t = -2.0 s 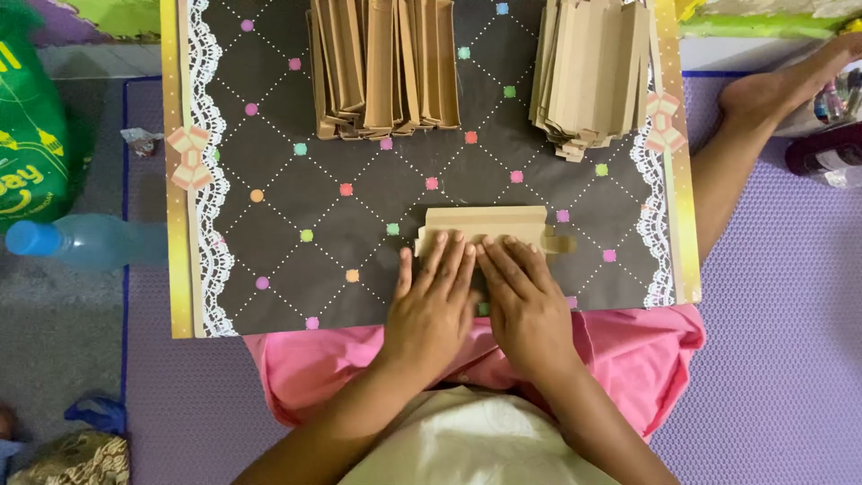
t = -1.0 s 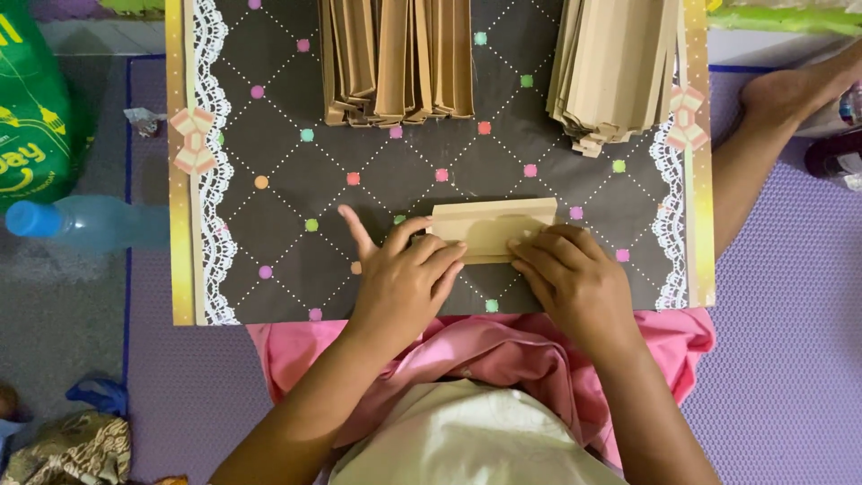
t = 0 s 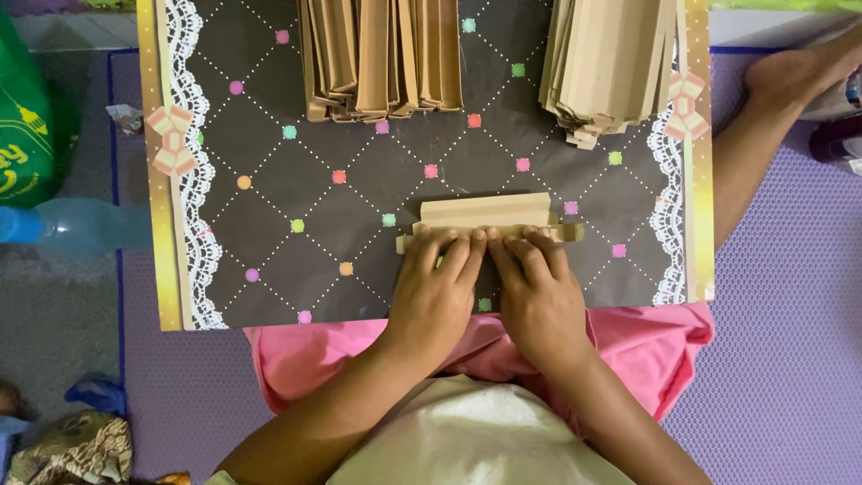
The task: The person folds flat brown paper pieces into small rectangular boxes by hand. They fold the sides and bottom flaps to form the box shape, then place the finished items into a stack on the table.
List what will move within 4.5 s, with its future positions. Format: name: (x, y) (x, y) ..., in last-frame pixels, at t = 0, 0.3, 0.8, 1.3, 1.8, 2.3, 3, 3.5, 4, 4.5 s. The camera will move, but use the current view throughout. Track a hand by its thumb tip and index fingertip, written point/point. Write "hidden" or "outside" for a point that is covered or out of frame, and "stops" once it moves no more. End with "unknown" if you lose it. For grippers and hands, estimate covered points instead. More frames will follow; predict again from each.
brown paper box blank: (486, 222) (485, 224) (486, 222) (486, 222) (485, 234) (484, 235) (487, 241) (487, 243) (487, 244) (519, 269)
left hand: (470, 263)/(482, 235) (473, 269)/(482, 236) (452, 253)/(474, 231) (454, 248)/(472, 204) (455, 256)/(474, 220) (470, 239)/(469, 225) (466, 239)/(462, 232) (442, 255)/(460, 245) (465, 276)/(472, 259) (489, 278)/(468, 236)
right hand: (511, 268)/(492, 242) (508, 266)/(491, 238) (516, 246)/(510, 229) (509, 237)/(501, 213) (507, 246)/(498, 223) (501, 237)/(501, 227) (510, 243)/(514, 235) (528, 261)/(512, 245) (521, 282)/(490, 250) (534, 258)/(533, 214)

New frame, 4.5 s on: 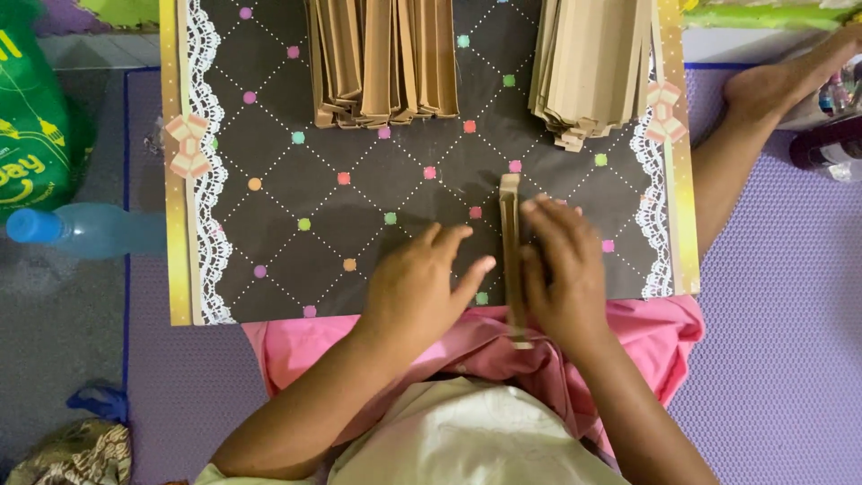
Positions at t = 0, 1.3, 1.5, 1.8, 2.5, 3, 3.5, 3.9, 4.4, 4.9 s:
brown paper box blank: (513, 259) (487, 268) (487, 262) (487, 264) (489, 266) (470, 267) (480, 266) stops
left hand: (486, 266)/(465, 228) (467, 250)/(468, 192) (468, 238)/(468, 205) (469, 235)/(472, 211) (493, 248)/(471, 181) (455, 247)/(465, 182) (458, 241)/(461, 180) (465, 240)/(462, 183) (455, 249)/(475, 215) (455, 240)/(477, 208)
right hand: (527, 249)/(525, 206) (490, 233)/(504, 192) (486, 227)/(507, 205) (488, 227)/(503, 215) (498, 236)/(506, 196) (467, 268)/(484, 219) (494, 272)/(476, 227) (502, 252)/(502, 214) (506, 250)/(486, 204) (502, 251)/(487, 206)

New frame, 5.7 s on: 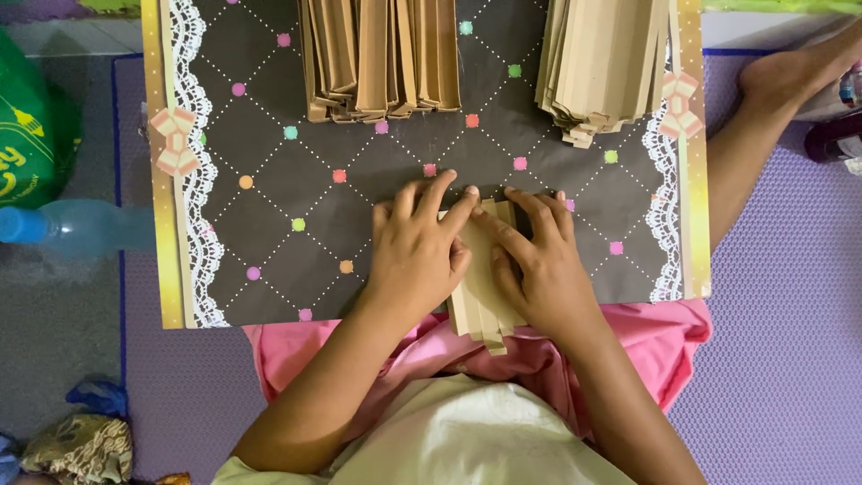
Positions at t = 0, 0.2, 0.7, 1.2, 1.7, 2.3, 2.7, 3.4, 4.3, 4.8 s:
brown paper box blank: (480, 272) (478, 274) (477, 273) (467, 251) (476, 229) (503, 208) (489, 243) (482, 250) stops
left hand: (451, 241)/(471, 197) (449, 240)/(471, 196) (448, 241)/(468, 193) (432, 213)/(417, 148) (467, 245)/(447, 236) (467, 233)/(437, 197) (442, 216)/(436, 198) (440, 219)/(452, 191) (442, 215)/(454, 196) (440, 220)/(469, 199)
right hand: (502, 252)/(481, 212) (500, 252)/(477, 211) (500, 251)/(468, 206) (485, 231)/(469, 187) (486, 221)/(487, 179) (528, 247)/(558, 228) (494, 312)/(511, 315) (495, 259)/(491, 186) (489, 247)/(484, 190) (491, 246)/(500, 206)

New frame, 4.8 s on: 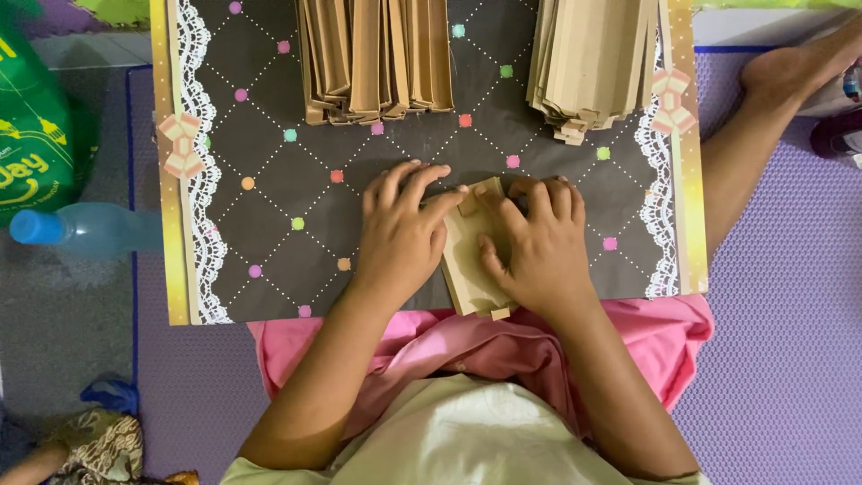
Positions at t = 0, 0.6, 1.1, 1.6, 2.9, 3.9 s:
brown paper box blank: (477, 249) (475, 249) (474, 249) (473, 248) (476, 222) (462, 211)
left hand: (434, 217)/(462, 196) (432, 214)/(461, 184) (435, 214)/(457, 181) (432, 213)/(454, 177) (426, 194)/(398, 132) (441, 205)/(448, 161)
right hand: (485, 242)/(494, 202) (487, 241)/(480, 201) (484, 239)/(470, 192) (482, 238)/(465, 193) (479, 203)/(466, 152) (488, 201)/(492, 163)

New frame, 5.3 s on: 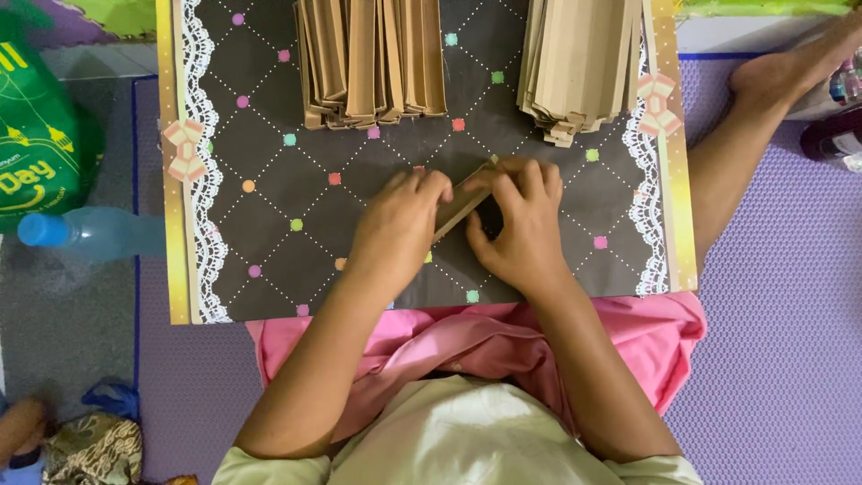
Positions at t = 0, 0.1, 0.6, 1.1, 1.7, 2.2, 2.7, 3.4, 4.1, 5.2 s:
brown paper box blank: (458, 205) (450, 209) (432, 207) (430, 207) (427, 211) (422, 202) (439, 195) (458, 229) (452, 236) (451, 247)
left hand: (435, 202)/(443, 197) (430, 204)/(438, 204) (358, 254)/(406, 210) (368, 251)/(410, 220) (408, 235)/(411, 206) (408, 210)/(412, 171) (430, 186)/(440, 145) (460, 214)/(477, 188) (460, 212)/(477, 186) (468, 216)/(484, 215)
right hand: (474, 218)/(470, 185) (472, 215)/(468, 202) (469, 219)/(463, 209) (464, 203)/(464, 197) (454, 205)/(452, 205) (456, 204)/(452, 196) (447, 235)/(456, 205) (501, 182)/(487, 166) (499, 186)/(503, 198) (492, 189)/(494, 185)

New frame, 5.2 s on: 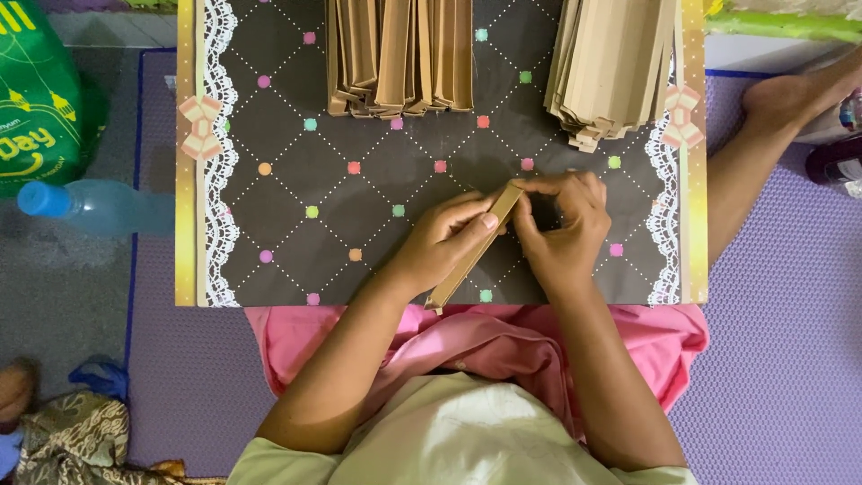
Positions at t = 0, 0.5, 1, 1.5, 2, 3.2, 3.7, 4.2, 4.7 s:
brown paper box blank: (474, 247) (462, 173) (527, 221) (527, 246) (512, 237) (489, 238) (490, 237) (487, 243) (483, 237)
left hand: (496, 217)/(510, 217) (475, 200)/(496, 176) (517, 246)/(511, 246) (523, 274)/(506, 260) (514, 253)/(519, 208) (493, 233)/(510, 176) (492, 232)/(509, 175) (493, 231)/(513, 169) (495, 216)/(514, 165)
right hand: (519, 191)/(522, 187) (503, 207)/(519, 205) (532, 206)/(577, 181) (569, 196)/(582, 173) (563, 186)/(557, 176) (533, 187)/(536, 187) (529, 189)/(526, 185) (528, 187)/(522, 182) (516, 198)/(519, 184)

